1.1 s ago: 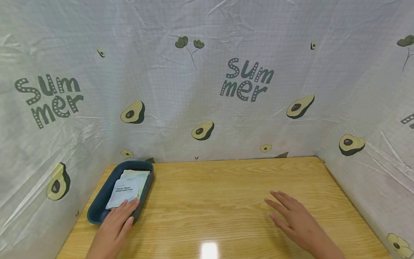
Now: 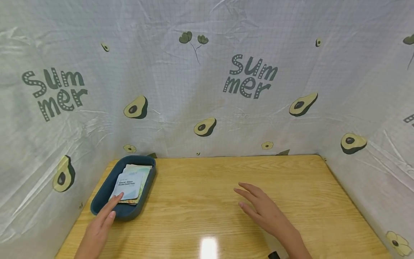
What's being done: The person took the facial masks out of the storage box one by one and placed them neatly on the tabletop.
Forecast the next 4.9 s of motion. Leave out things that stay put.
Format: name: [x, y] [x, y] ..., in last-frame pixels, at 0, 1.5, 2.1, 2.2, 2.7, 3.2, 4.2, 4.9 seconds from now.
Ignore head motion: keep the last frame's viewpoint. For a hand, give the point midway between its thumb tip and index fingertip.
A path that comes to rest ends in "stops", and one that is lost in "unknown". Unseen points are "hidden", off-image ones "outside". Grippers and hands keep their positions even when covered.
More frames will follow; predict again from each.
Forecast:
left hand: [119, 200] [96, 201] [95, 200] [97, 200] [100, 200] stops
right hand: [233, 197] [206, 194] [197, 193] [196, 194] [190, 194] [165, 185] [133, 169] [122, 168]

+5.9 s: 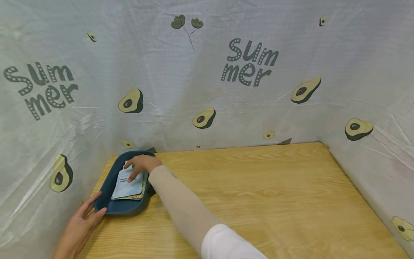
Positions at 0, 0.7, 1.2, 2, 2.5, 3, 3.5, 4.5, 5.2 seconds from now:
small light blue mask packet: [127, 183] [126, 186] [123, 191] [122, 196] [123, 182] [140, 174] [158, 171] [190, 155] [198, 154]
right hand: [122, 175] [126, 177] [123, 180] [114, 196] [118, 182] [135, 173] [156, 171] [192, 155] [199, 148]

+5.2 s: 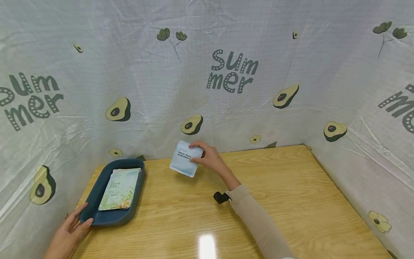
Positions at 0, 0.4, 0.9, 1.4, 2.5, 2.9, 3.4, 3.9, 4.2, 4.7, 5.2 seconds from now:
small light blue mask packet: [186, 159] [189, 159] [192, 165] [188, 168] [186, 171] stops
right hand: [187, 154] [190, 152] [189, 158] [185, 164] [184, 166] [175, 163] [169, 162] [151, 162] [134, 164] [112, 171] [118, 175]

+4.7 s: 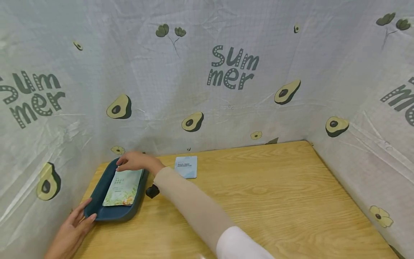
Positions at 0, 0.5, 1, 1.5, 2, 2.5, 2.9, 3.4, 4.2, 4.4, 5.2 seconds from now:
green floral mask packet: [124, 186] [124, 186] [120, 189] [117, 196] [115, 197] [114, 197] [115, 189] [145, 168] [181, 161] [187, 161] [206, 163]
right hand: [114, 168] [120, 172] [122, 177] [117, 180] [112, 188] [111, 192] [117, 181] [148, 161] [184, 156] [190, 155] [208, 156]

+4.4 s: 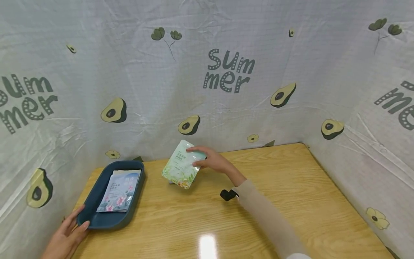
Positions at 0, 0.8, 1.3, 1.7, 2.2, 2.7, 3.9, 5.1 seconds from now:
green floral mask packet: [184, 165] [203, 166] [211, 167] [211, 172] [209, 167] [207, 171] [207, 165] [203, 168]
right hand: [187, 159] [205, 160] [211, 160] [211, 164] [208, 160] [206, 163] [205, 158] [180, 154]

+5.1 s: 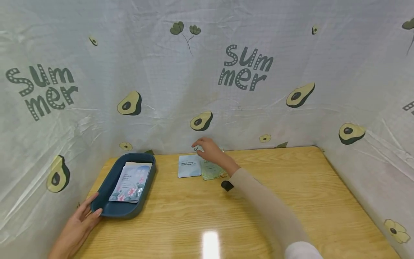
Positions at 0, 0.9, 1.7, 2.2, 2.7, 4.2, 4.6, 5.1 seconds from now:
lavender mask packet with pink flowers: [131, 183] [131, 183] [131, 183] [129, 185] hidden [123, 194] [121, 194] [123, 186]
right hand: [191, 150] [134, 159] unknown

